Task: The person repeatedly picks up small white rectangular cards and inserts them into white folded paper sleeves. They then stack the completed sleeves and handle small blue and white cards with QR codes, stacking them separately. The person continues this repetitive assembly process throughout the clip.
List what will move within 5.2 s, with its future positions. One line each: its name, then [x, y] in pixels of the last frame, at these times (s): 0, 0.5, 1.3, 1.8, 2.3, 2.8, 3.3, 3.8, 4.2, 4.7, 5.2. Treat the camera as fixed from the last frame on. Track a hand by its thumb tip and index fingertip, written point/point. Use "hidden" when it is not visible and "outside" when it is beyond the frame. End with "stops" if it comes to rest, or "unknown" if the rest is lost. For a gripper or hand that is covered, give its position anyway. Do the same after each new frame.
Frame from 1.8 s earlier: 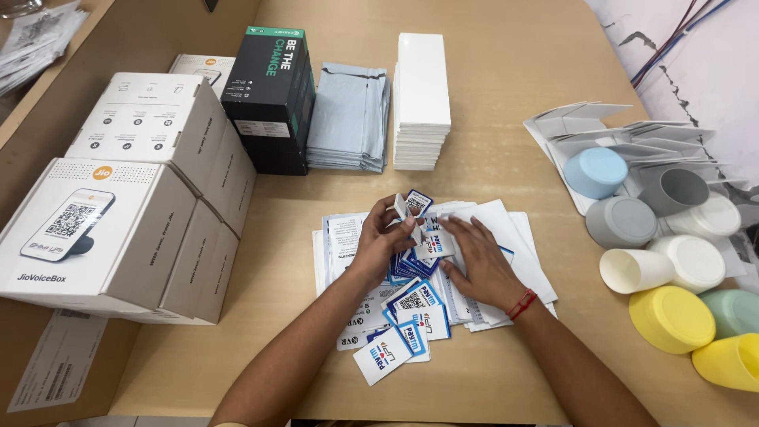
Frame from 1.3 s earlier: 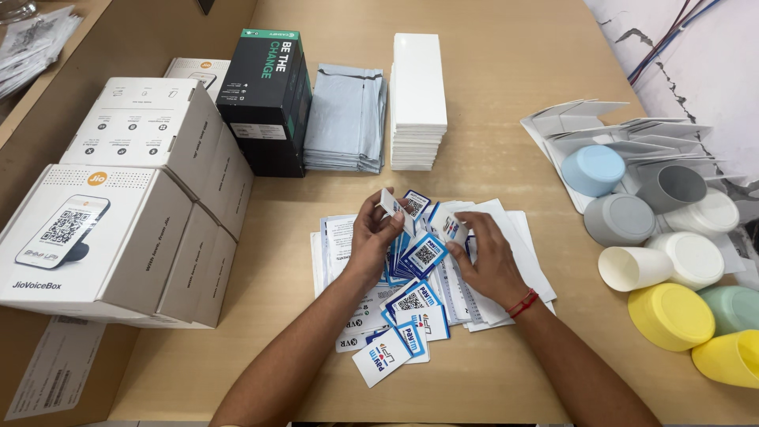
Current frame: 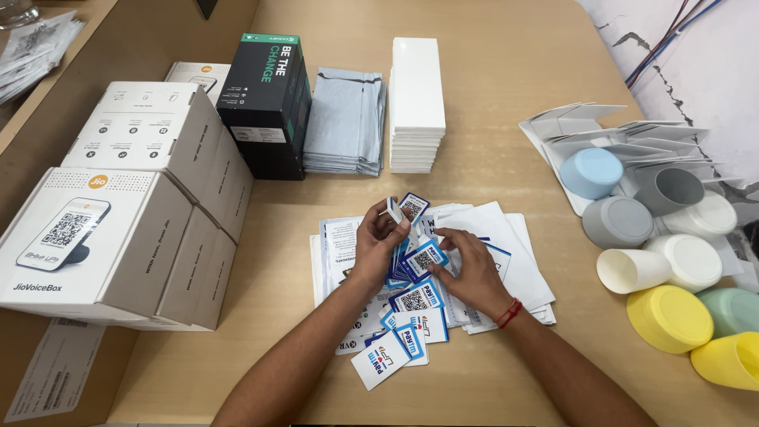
stack of Paytm cards: [395, 211] [393, 211] [411, 224] [406, 217] [407, 216] [406, 212] [435, 261] [420, 234] [405, 219] [406, 226] [425, 247]
blue Paytm QR card: [426, 259] [431, 262] [425, 230] hidden hidden hidden hidden hidden hidden hidden hidden
white Paytm logo card: hidden hidden [422, 264] [426, 259] [430, 259] [453, 240] hidden hidden hidden hidden hidden
left hand: [407, 223]/[397, 200] [405, 221]/[396, 200] [426, 244]/[417, 209] [424, 239]/[407, 198] [421, 237]/[407, 203] [413, 228]/[411, 200] [436, 263]/[446, 247] [426, 238]/[430, 222] [411, 225]/[413, 212] [407, 222]/[412, 209] [421, 237]/[435, 235]
right hand: [429, 269]/[437, 232] [429, 272]/[437, 242] [441, 254]/[439, 242] [422, 279]/[442, 237] [432, 270]/[444, 235] [463, 234]/[464, 226] [448, 253]/[447, 237] [436, 254]/[447, 229] [422, 282]/[433, 242] [427, 277]/[441, 242] [432, 280]/[443, 236]

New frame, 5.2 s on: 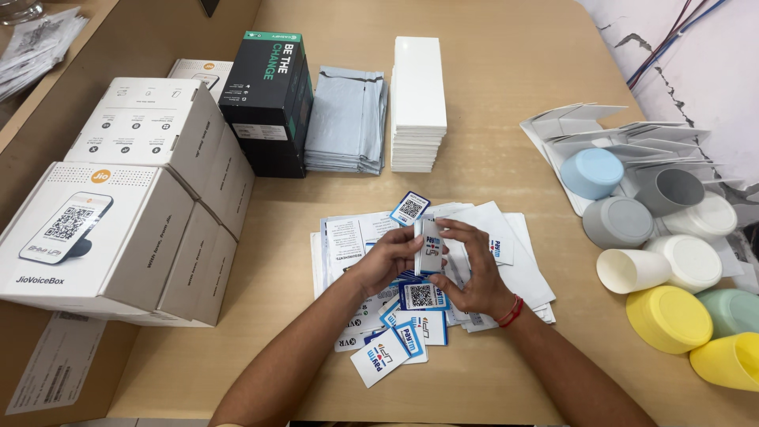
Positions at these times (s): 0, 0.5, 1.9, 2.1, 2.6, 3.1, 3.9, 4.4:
stack of Paytm cards: [425, 246] [404, 213] [405, 233] [410, 225] [412, 236] [417, 236] [425, 263] [423, 271]
blue Paytm QR card: hidden [417, 251] [439, 235] [440, 238] [431, 238] hidden hidden hidden
left hand: [421, 236]/[435, 234] [415, 229]/[410, 204] [407, 222]/[420, 213] [410, 225]/[424, 212] [414, 227]/[423, 219] [413, 230]/[426, 222] [429, 264]/[439, 250] [432, 255]/[442, 248]
right hand: [431, 278]/[443, 234] [422, 276]/[436, 234] [462, 249]/[466, 248] [458, 251]/[463, 247] [441, 260]/[444, 241] [433, 270]/[430, 250] [421, 298]/[442, 235] [421, 301]/[441, 243]

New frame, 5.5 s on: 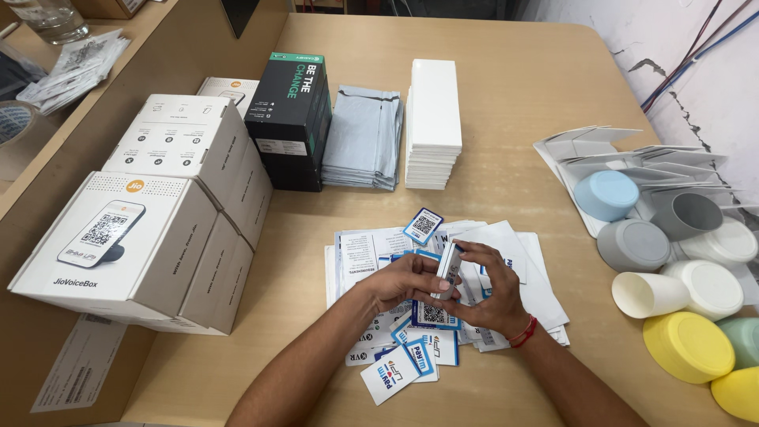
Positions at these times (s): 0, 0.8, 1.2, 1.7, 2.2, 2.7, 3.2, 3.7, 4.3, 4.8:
stack of Paytm cards: [447, 270] [370, 220] [294, 219] [274, 213] stops
left hand: [445, 286]/[454, 278] [447, 332]/[459, 321] [448, 330]/[456, 324] [444, 331]/[460, 323] [444, 331]/[461, 323] [443, 333]/[456, 329] [418, 285]/[431, 274] [402, 238]/[403, 232] [391, 216]/[415, 232] [364, 209]/[389, 206]
right hand: [441, 301]/[463, 256] [363, 249]/[375, 197] [283, 241]/[281, 194] [264, 234]/[261, 180] [260, 233]/[261, 185] [253, 237]/[256, 191] [400, 228]/[405, 209] [418, 243]/[433, 220] [427, 222]/[426, 218] [411, 287]/[420, 248]

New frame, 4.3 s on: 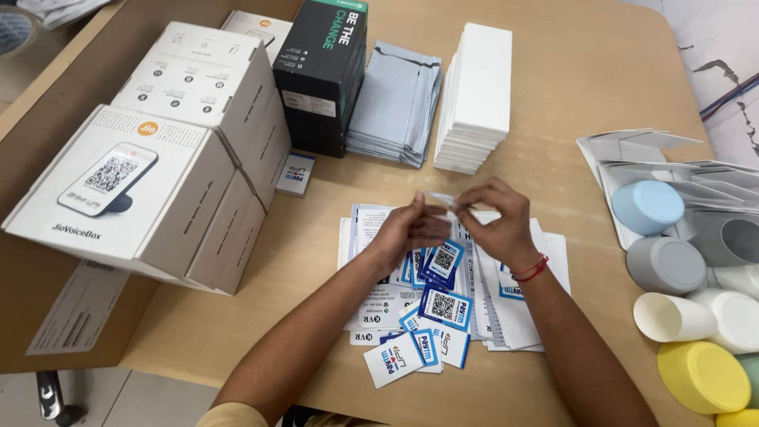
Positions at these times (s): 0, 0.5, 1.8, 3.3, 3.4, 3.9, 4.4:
stack of Paytm cards: hidden [408, 210] [423, 214] [430, 218] [418, 207] [412, 208] [422, 208]
white Paytm logo card: hidden hidden [448, 254] [464, 231] hidden hidden hidden
blue Paytm QR card: hidden hidden hidden [445, 263] [446, 260] [457, 248] [467, 192]
left hand: [421, 196]/[442, 216] [393, 185]/[418, 185] [421, 195]/[435, 197] [435, 207]/[441, 197] [422, 197]/[424, 189] [405, 187]/[419, 187] [411, 191]/[431, 191]
right hand: [460, 209]/[461, 205] [433, 274]/[447, 235] [439, 264]/[449, 207] [459, 244]/[465, 218] [453, 280]/[454, 235] [457, 253]/[461, 226] [486, 203]/[492, 196]

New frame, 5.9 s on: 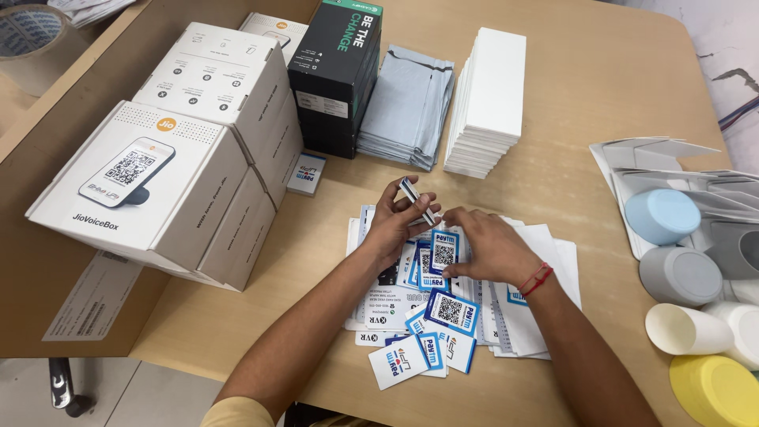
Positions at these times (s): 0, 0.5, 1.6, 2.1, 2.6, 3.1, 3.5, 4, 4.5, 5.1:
blue Paytm QR card: [444, 253] [459, 227] hidden hidden hidden hidden hidden hidden hidden hidden
blue Paytm QR card: [429, 268] [429, 268] [431, 265] [450, 227] [437, 204] hidden hidden hidden hidden hidden
blue Paytm QR card: hidden hidden hidden [432, 264] [432, 264] [432, 264] [433, 255] [444, 253] [442, 204] hidden
left hand: [425, 199]/[417, 180] [414, 190]/[410, 178] [418, 195]/[417, 184] [410, 189]/[411, 184] [419, 194]/[436, 189] [429, 201]/[431, 186] [425, 199]/[418, 184] [410, 188]/[413, 184] [416, 192]/[438, 192] [414, 193]/[416, 183]
right hand: [445, 277]/[446, 221] [465, 232]/[463, 222] [435, 289]/[433, 239] [464, 221]/[468, 216] [458, 220]/[462, 215] [444, 239]/[460, 224] [437, 274]/[444, 242] [446, 253]/[452, 234] [464, 215]/[468, 210] [428, 270]/[446, 231]

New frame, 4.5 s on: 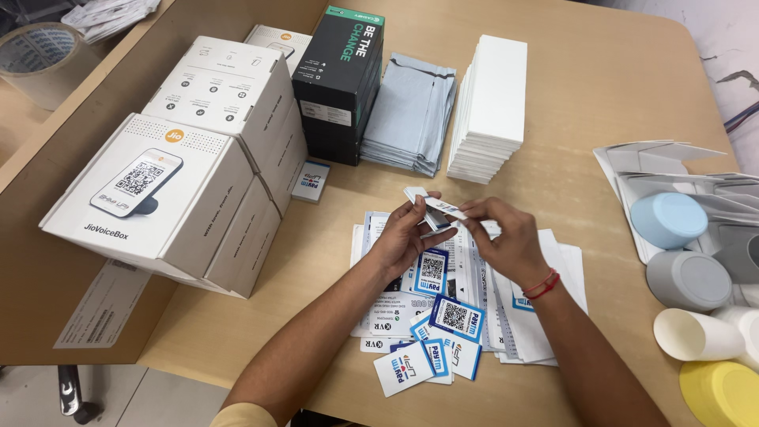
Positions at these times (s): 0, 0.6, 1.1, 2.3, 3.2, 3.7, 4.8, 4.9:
stack of Paytm cards: [425, 210] [413, 203] [412, 202] [430, 215] [415, 207] [451, 236] [410, 204] [412, 205]
blue Paytm QR card: [431, 272] [430, 270] [449, 251] hidden hidden hidden hidden hidden
white Paytm logo card: hidden hidden [427, 272] [427, 272] [445, 245] [459, 234] hidden hidden
white Paytm logo card: hidden hidden hidden hidden [430, 270] [430, 270] [434, 254] [441, 247]
left hand: [418, 196]/[440, 197] [417, 198]/[419, 188] [420, 200]/[414, 186] [433, 210]/[439, 198] [425, 201]/[424, 189] [454, 235]/[462, 225] [414, 193]/[415, 189] [413, 192]/[418, 191]
right hand: [466, 220]/[471, 214] [431, 274]/[448, 236] [450, 243]/[458, 231] [445, 243]/[443, 220] [450, 237]/[453, 225] [458, 225]/[458, 207] [436, 282]/[437, 232] [444, 275]/[445, 223]

